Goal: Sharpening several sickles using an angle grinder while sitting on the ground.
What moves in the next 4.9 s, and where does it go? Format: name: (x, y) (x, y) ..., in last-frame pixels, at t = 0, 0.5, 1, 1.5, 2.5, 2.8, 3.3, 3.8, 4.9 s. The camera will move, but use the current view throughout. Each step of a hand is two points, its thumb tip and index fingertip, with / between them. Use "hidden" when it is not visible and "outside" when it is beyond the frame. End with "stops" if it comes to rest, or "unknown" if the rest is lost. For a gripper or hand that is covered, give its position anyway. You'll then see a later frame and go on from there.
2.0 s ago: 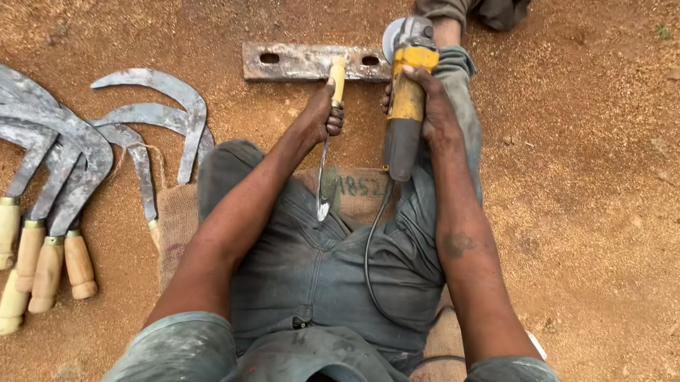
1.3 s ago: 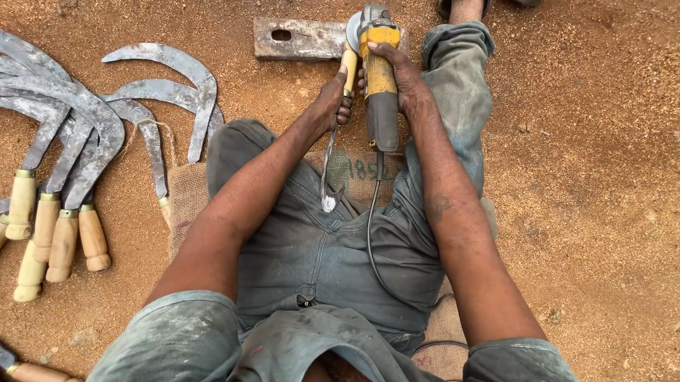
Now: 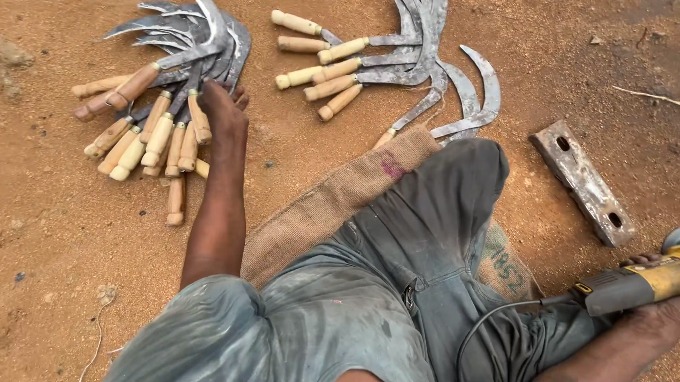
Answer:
yellow and grey angle grinder: (643, 284) (659, 283) (650, 297) (637, 287) (650, 269) (662, 279) (670, 282) (670, 289) (625, 294)
sickle with tan wooden handle: (487, 112) (487, 112) (482, 129) (505, 107) (511, 93) (511, 93) (511, 93) (511, 93) (506, 75)
left hand: (213, 79)/(226, 78) (435, 135)/(430, 120) (436, 143)/(426, 131) (509, 72)/(507, 78) outside outside outside (506, 121)/(494, 129) outside
right hand: outside outside/(670, 257) outside/(671, 273) outside/(666, 264) outside/(675, 244) outside outside outside (670, 282)/(638, 263)

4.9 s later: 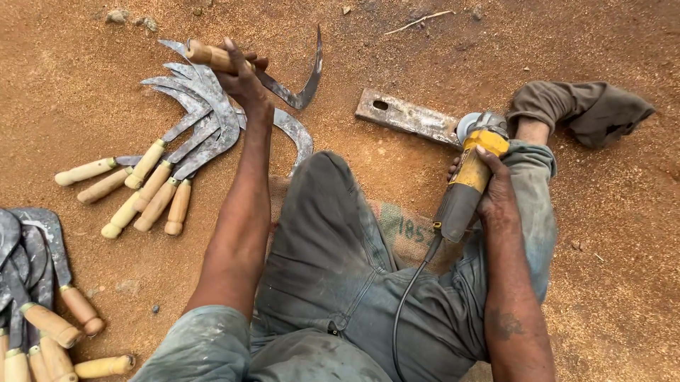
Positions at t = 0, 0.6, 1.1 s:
yellow and grey angle grinder: (472, 175) (459, 180) (423, 165)
sickle with tan wooden handle: (285, 95) (341, 82) (383, 102)
left hand: (230, 44)/(222, 42) outside/(331, 15) (372, 26)/(372, 47)
right hand: (480, 149)/(464, 148) (461, 157)/(452, 151) (421, 140)/(415, 144)

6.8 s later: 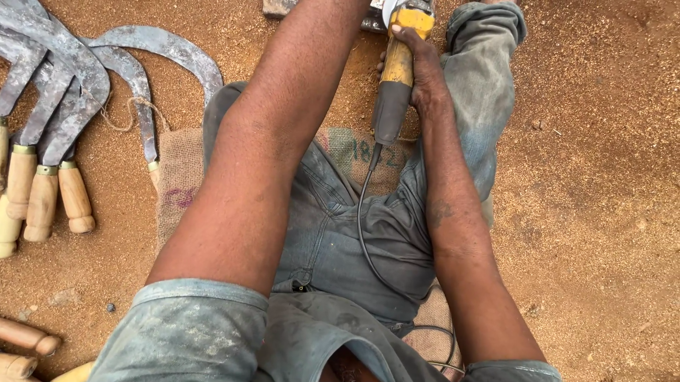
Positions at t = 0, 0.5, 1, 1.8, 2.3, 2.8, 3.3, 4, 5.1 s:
yellow and grey angle grinder: (398, 66) (449, 49) (476, 36) (460, 58) (449, 91) (464, 93) (472, 98) (463, 102) (469, 102)
sickle with tan wooden handle: hidden hidden outside (344, 60) stops
right hand: (398, 32)/(394, 35) (455, 14)/(446, 16) (498, 3)/outside (469, 27)/(457, 14) (443, 71)/(442, 63) (455, 76)/(451, 76) (454, 76)/(454, 76) stops

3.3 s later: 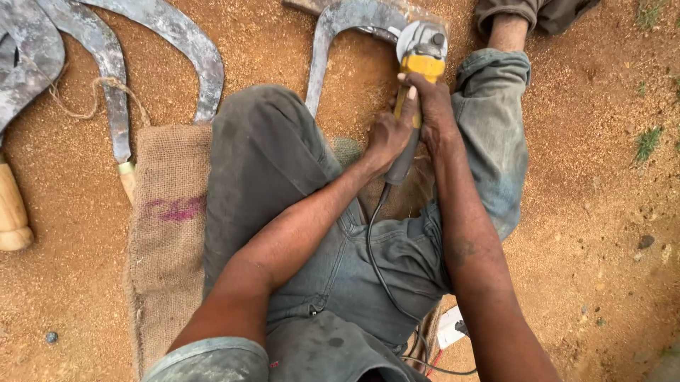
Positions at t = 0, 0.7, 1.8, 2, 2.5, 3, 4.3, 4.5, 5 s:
yellow and grey angle grinder: (412, 103) (406, 106) (411, 107) (412, 112) (416, 113) (399, 95) (392, 91) (390, 92) (381, 90)
left hand: (407, 119)/(404, 92) (412, 122)/(403, 107) (406, 108)/(399, 137) (404, 130)/(406, 110) (416, 128)/(404, 137) (392, 102)/(394, 123) (381, 96)/(391, 118) (385, 94)/(391, 115) (377, 94)/(386, 113)
right hand: (404, 81)/(402, 80) (402, 84)/(401, 83) (405, 82)/(401, 83) (405, 90)/(401, 91) (409, 92)/(405, 92) (390, 78)/(391, 74) (378, 73)/(381, 64) (377, 70)/(378, 61) (368, 73)/(371, 64)

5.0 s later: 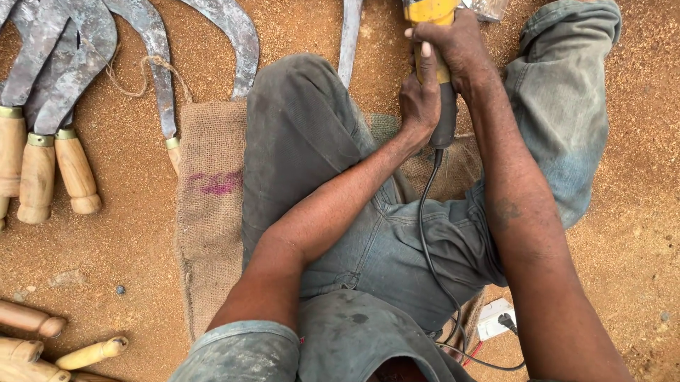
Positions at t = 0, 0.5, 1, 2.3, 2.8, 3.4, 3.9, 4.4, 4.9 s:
yellow and grey angle grinder: (435, 55) (450, 55) (438, 53) (418, 43) (406, 33) (420, 22) (433, 21) (417, 15) (425, 17)
left hand: (429, 60)/(439, 82) (440, 57)/(447, 82) (429, 53)/(440, 79) (410, 49)/(408, 47) (409, 39)/(409, 47) (413, 23)/(420, 45) (422, 25)/(424, 57) (410, 24)/(418, 54) (420, 23)/(428, 58)
right hand: (420, 36)/(425, 26) (433, 26)/(439, 12) (412, 31)/(420, 16) (393, 37)/(399, 16) (386, 32)/(389, 14) (401, 9)/outside outside (398, 1)/outside (405, 1)/outside

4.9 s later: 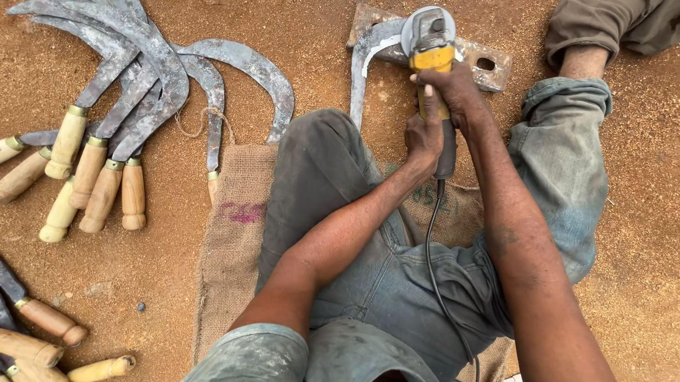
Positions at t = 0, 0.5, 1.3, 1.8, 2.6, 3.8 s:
yellow and grey angle grinder: (436, 90) (413, 98) (417, 100) (433, 97) (500, 150) (542, 216)
sickle with tan wooden handle: (359, 68) (359, 68) (359, 68) (359, 68) (359, 68) (358, 98)
left hand: (431, 95)/(442, 123) (419, 101)/(423, 114) (419, 108)/(416, 117) (423, 101)/(429, 127) (490, 152)/(471, 167) (387, 169)/(389, 160)
right hand: (416, 78)/(421, 70) (397, 96)/(399, 83) (400, 99)/(401, 89) (418, 84)/(417, 79) (502, 135)/(502, 125) (550, 206)/(556, 173)

